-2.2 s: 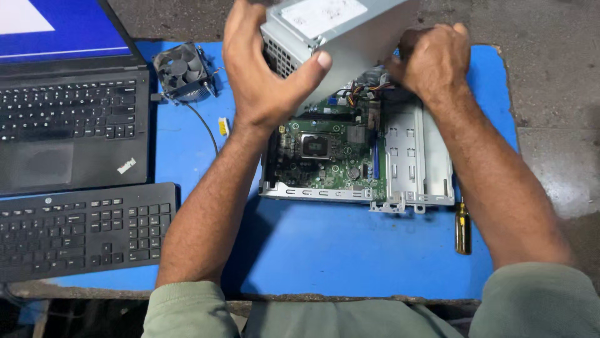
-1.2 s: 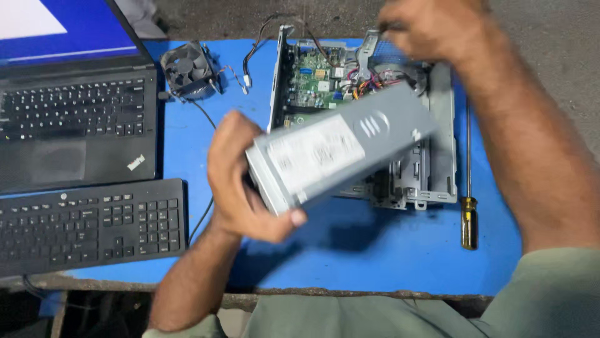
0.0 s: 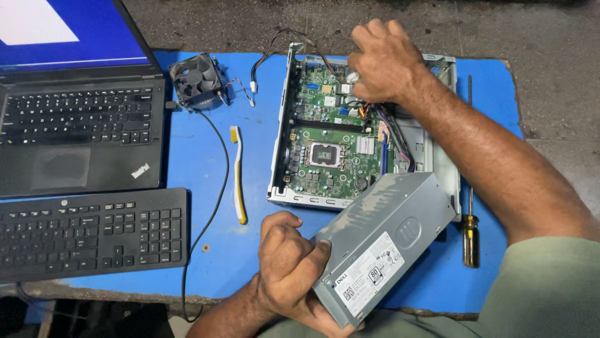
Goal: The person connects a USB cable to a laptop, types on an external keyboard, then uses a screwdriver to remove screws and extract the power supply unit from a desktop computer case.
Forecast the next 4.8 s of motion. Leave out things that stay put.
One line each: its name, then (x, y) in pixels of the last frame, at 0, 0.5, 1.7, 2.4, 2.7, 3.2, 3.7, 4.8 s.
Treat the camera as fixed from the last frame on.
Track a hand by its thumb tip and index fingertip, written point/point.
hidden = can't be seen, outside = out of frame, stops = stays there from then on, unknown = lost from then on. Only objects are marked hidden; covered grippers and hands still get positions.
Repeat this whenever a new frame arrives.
grey metal power supply unit: (380, 244) (376, 246) (361, 268) (271, 256) (247, 272) (249, 284) (281, 263) (247, 250)
open desktop computer case: (366, 133) (364, 135) (365, 129) (376, 144) (377, 163) (374, 168) (370, 165) (365, 180)
left hand: (353, 307)/(324, 249) (352, 314)/(318, 249) outside/(316, 288) outside/(237, 290) outside/(210, 304) (225, 307)/(198, 289) outside/(229, 276) (225, 259)/(214, 256)
right hand: (362, 86)/(361, 69) (351, 97)/(369, 84) (356, 78)/(355, 64) (433, 88)/(429, 69) (444, 128)/(435, 121) (415, 159)/(424, 151) (415, 146)/(423, 146) (425, 162)/(435, 155)

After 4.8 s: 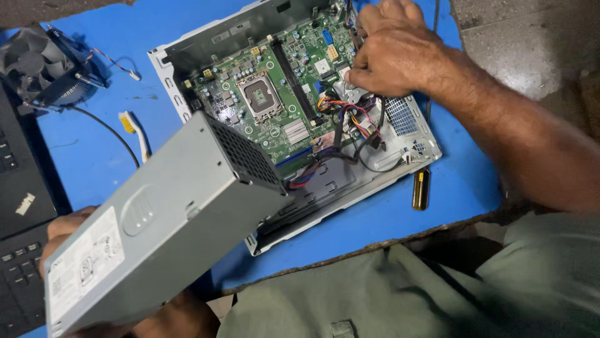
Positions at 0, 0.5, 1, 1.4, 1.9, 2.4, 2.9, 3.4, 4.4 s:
grey metal power supply unit: (159, 230) (245, 286) (149, 248) (134, 246) (179, 276) (157, 279) (153, 296) (100, 310) (93, 303)
left hand: (124, 250)/(120, 249) (165, 291)/(163, 262) (130, 280)/(129, 273) (113, 284)/(112, 285) (120, 269)/(114, 284) (77, 264)/(102, 272) (102, 267)/(108, 278) (56, 279)/(69, 290) (39, 288)/(57, 295)
right hand: (352, 83)/(363, 73) (362, 139)/(361, 119) (402, 192)/(382, 157) (402, 132)/(398, 123) (379, 132)/(371, 118) (384, 147)/(371, 127) (397, 166)/(394, 156) (480, 231)/(468, 239) (457, 137)/(445, 122)

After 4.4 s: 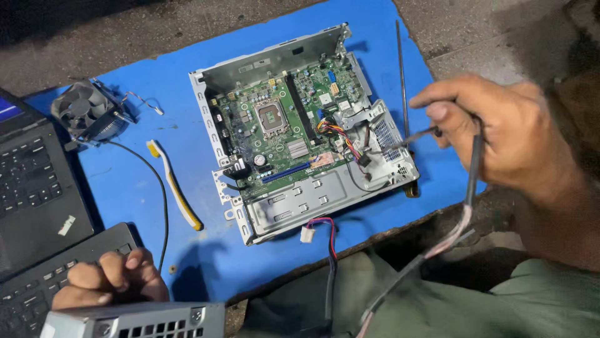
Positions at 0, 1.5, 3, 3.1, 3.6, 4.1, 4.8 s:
grey metal power supply unit: (136, 321) outside (279, 11) (279, 11) hidden hidden hidden
multicolored drive power cable: (340, 134) (340, 134) (340, 134) (340, 134) (340, 134) (320, 122) (311, 120)
left hand: (92, 307)/(105, 314) outside (152, 125)/(157, 121) (163, 124)/(165, 123) (178, 121)/(173, 110) (219, 148)/(211, 128) (238, 237)/(230, 209)
right hand: (437, 120)/(425, 110) outside (426, 54)/(421, 34) (426, 62)/(419, 38) (316, 102)/(327, 96) (334, 121)/(339, 110) (316, 138)/(309, 110)

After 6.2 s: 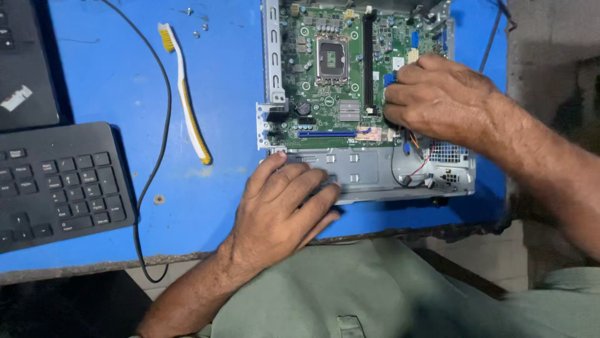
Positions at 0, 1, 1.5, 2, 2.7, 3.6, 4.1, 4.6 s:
multicolored drive power cable: (411, 136) (430, 115) (418, 135) (415, 129) (415, 130) (421, 137) (419, 129) (422, 133)
left hand: (333, 214)/(331, 192) (345, 208)/(340, 197) (339, 211)/(332, 199) (337, 207)/(332, 194) (337, 208)/(332, 194) (338, 213)/(329, 201) (334, 209)/(329, 198) (335, 208)/(329, 200)
right hand: (413, 112)/(404, 112) (445, 114)/(438, 103) (409, 105)/(412, 88) (406, 97)/(411, 90) (407, 93)/(410, 86) (428, 93)/(425, 83) (424, 98)/(415, 80) (408, 97)/(410, 85)

